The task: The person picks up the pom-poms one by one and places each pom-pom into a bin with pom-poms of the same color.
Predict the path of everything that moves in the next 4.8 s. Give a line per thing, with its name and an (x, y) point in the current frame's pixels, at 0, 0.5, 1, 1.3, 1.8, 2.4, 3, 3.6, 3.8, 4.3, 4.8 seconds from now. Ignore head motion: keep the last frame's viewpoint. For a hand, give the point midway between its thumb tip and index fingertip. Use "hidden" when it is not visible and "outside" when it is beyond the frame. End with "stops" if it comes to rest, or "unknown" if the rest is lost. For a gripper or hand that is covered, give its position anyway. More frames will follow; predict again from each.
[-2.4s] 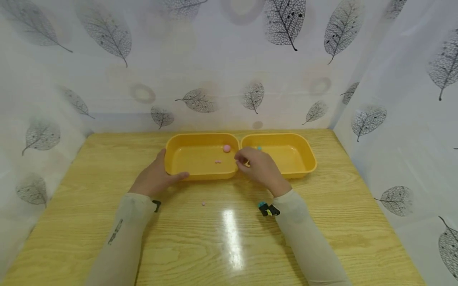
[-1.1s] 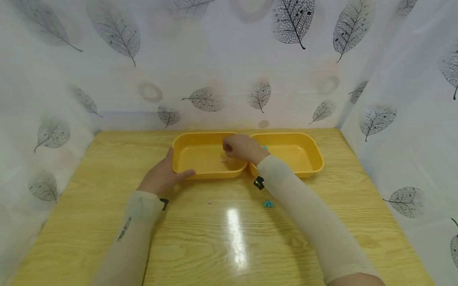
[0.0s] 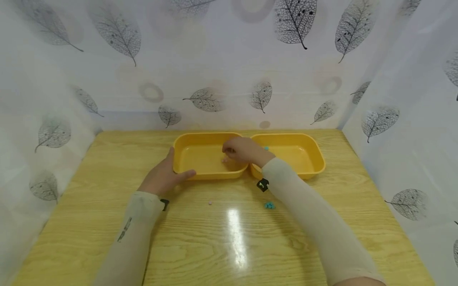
right hand: (225, 154) (244, 160) (247, 165) (249, 167) (248, 169) (246, 171) (241, 175) (215, 191) (211, 200) stops

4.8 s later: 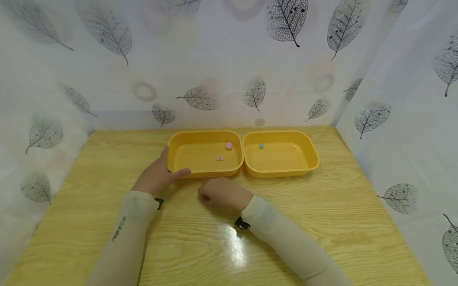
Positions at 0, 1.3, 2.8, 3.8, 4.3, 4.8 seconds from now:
small pink pom-pom: hidden (230, 171) hidden hidden (227, 154) (227, 154)
right hand: (207, 199) (231, 173) (214, 140) (217, 154) (245, 143) (276, 157)

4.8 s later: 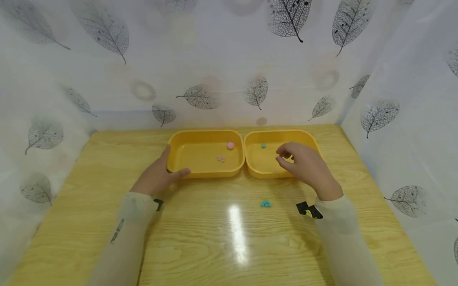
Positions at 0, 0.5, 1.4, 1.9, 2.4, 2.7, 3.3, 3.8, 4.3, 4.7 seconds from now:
yellow plastic bin: (206, 153) (206, 153) (202, 154) (190, 153) (176, 153) stops
yellow plastic bin: (283, 153) (283, 153) (283, 153) (283, 153) (283, 153) (283, 153) (283, 153) (280, 156) (274, 157) (268, 158)
left hand: (177, 156) (177, 156) (173, 156) (162, 157) (147, 157) (145, 158) (145, 148) (201, 166) (236, 184) (236, 180)
right hand: (278, 158) (280, 161) (274, 167) (273, 170) (271, 173) (270, 173) (269, 174) (264, 175) (259, 177) (253, 180)

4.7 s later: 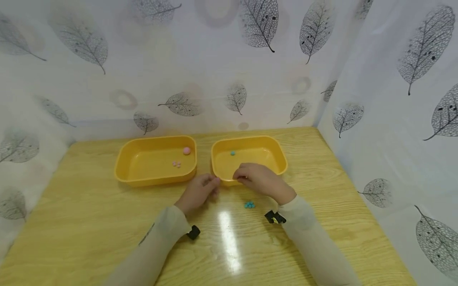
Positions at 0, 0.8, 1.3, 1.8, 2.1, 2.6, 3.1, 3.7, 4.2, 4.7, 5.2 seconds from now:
small blue pom-pom: (250, 204) (250, 204) (250, 204) (248, 201) (246, 198) (244, 197) hidden hidden hidden hidden hidden
right hand: (235, 181) (250, 202) (252, 206) (250, 203) (248, 200) (246, 199) (249, 196) (249, 175) (256, 161) stops

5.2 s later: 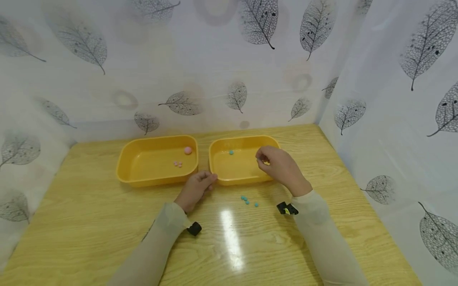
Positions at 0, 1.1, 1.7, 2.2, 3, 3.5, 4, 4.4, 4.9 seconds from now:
right hand: (258, 161) (253, 153) (244, 144) (246, 151) (240, 154) (254, 161) (258, 167) (255, 170) (252, 175)

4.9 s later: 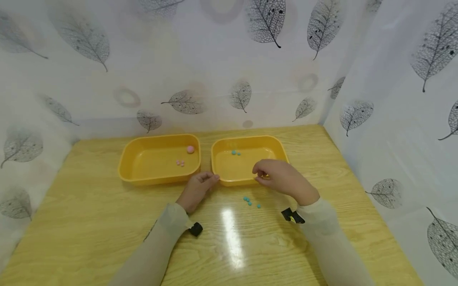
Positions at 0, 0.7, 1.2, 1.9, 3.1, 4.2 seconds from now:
small blue pom-pom: (245, 199) (245, 199) (245, 199) (247, 199) hidden (248, 177)
right hand: (255, 176) (246, 193) (249, 201) (248, 203) (245, 200) (249, 180)

